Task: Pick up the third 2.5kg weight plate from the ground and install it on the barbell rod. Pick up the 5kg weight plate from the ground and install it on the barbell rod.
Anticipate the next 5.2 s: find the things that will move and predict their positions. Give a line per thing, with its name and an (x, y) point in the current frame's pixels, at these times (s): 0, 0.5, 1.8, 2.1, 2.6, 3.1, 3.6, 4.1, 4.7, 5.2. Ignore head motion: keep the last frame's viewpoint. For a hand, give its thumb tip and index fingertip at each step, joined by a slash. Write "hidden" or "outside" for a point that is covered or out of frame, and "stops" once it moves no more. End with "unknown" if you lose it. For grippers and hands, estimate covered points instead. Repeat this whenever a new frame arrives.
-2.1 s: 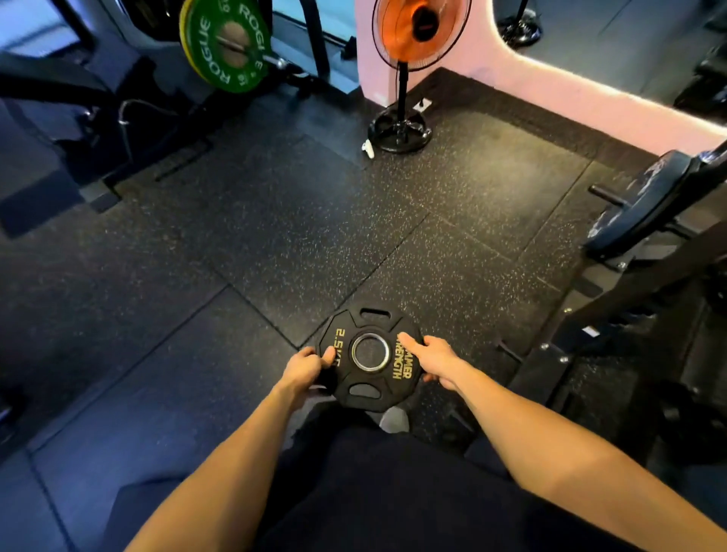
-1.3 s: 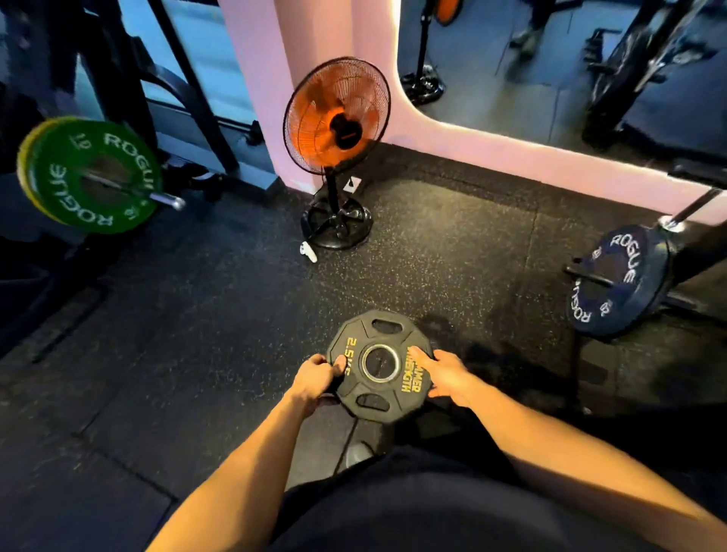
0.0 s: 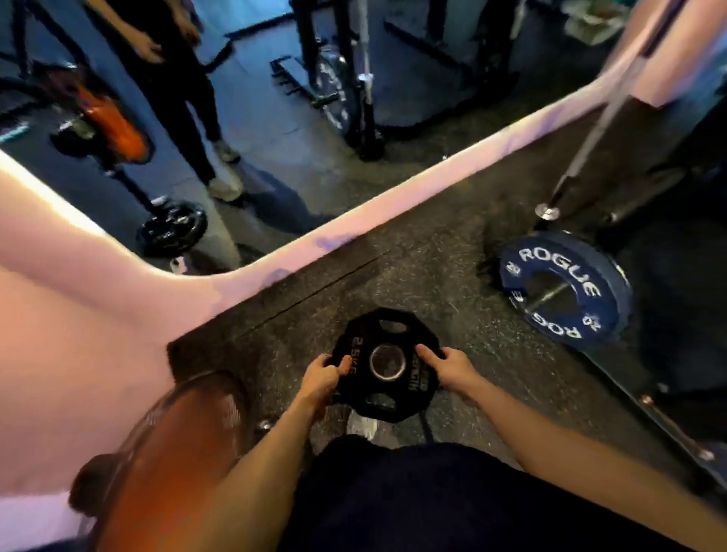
black 2.5kg weight plate: (387, 362) (458, 342) outside outside outside outside outside hidden hidden hidden
left hand: (352, 356)/(347, 360) (431, 315)/(426, 316) outside outside outside outside (653, 93)/(634, 91) (441, 341)/(426, 332) outside outside
right hand: (417, 342)/(425, 360) (495, 353)/(485, 377) outside outside outside outside outside (481, 396)/(492, 414) outside outside

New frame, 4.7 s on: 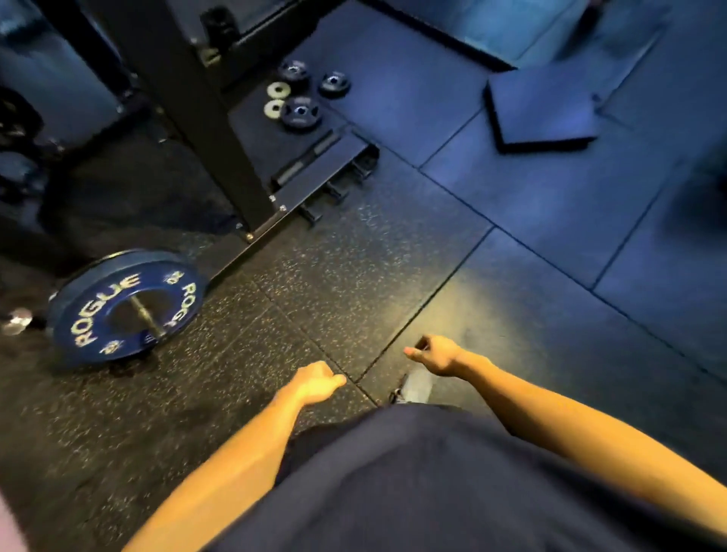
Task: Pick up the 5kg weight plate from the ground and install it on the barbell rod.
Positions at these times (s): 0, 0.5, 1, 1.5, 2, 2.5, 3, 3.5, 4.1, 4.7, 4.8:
left hand: (344, 375)/(331, 388) (438, 261)/(427, 270) (498, 118)/(483, 130) (524, 39)/(515, 49) (496, 4)/(492, 14) outside outside outside (307, 86)/(312, 94) (295, 118)/(306, 135) (296, 118)/(306, 134)
right hand: (405, 349)/(422, 363) (499, 267)/(508, 287) (575, 111)/(575, 125) (591, 35)/(593, 47) outside outside outside outside (284, 62)/(287, 65) (281, 107)/(288, 111) (282, 106)/(289, 109)

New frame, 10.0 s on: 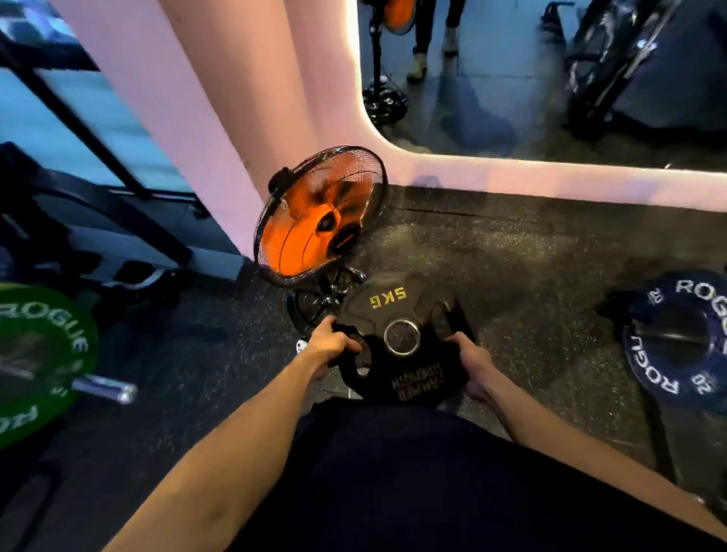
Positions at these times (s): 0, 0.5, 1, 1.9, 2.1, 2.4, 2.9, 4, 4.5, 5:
black 5kg weight plate: (401, 337) (440, 223) (522, 191) (678, 195) outside outside outside outside outside outside
left hand: (357, 352)/(351, 325) (408, 220)/(407, 204) (489, 176)/(498, 167) (660, 164)/(693, 161) outside outside outside outside outside outside
right hand: (442, 338)/(435, 347) (479, 238)/(471, 242) (547, 219)/(536, 230) (686, 236)/(673, 242) outside outside outside outside outside outside

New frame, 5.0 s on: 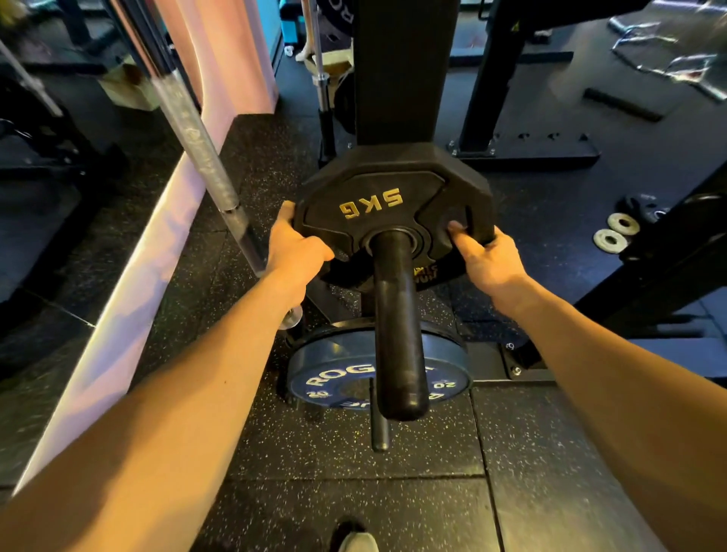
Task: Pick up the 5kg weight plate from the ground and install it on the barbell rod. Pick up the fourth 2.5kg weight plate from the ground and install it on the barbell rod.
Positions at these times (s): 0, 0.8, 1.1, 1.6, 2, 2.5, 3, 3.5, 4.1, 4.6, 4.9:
black 5kg weight plate: (393, 228) (400, 243) (400, 243) (400, 243) (400, 243) hidden hidden hidden hidden hidden hidden
left hand: (328, 256)/(299, 206) (316, 389)/(293, 331) outside unknown
right hand: (455, 226)/(457, 228) (515, 341)/(524, 317) outside unknown

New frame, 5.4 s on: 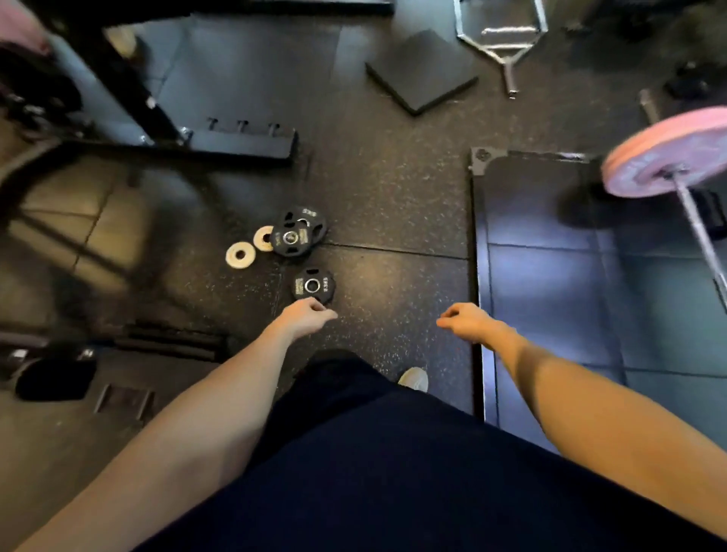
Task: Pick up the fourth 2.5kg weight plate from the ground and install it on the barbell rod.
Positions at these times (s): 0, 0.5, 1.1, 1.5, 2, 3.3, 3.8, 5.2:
black 2.5kg weight plate: (291, 237) (291, 237) (291, 237) (291, 237) (292, 237) (227, 195) (236, 258) outside
left hand: (338, 311)/(329, 315) (270, 241)/(267, 251) (259, 230)/(260, 235) (289, 253)/(282, 260) (291, 251)/(283, 249) (218, 212)/(210, 220) (252, 274)/(249, 285) outside
right hand: (437, 324)/(443, 324) (355, 211)/(363, 214) (291, 185)/(299, 189) (293, 221)/(297, 218) (293, 222)/(292, 219) (229, 165)/(229, 163) (212, 224)/(206, 223) outside

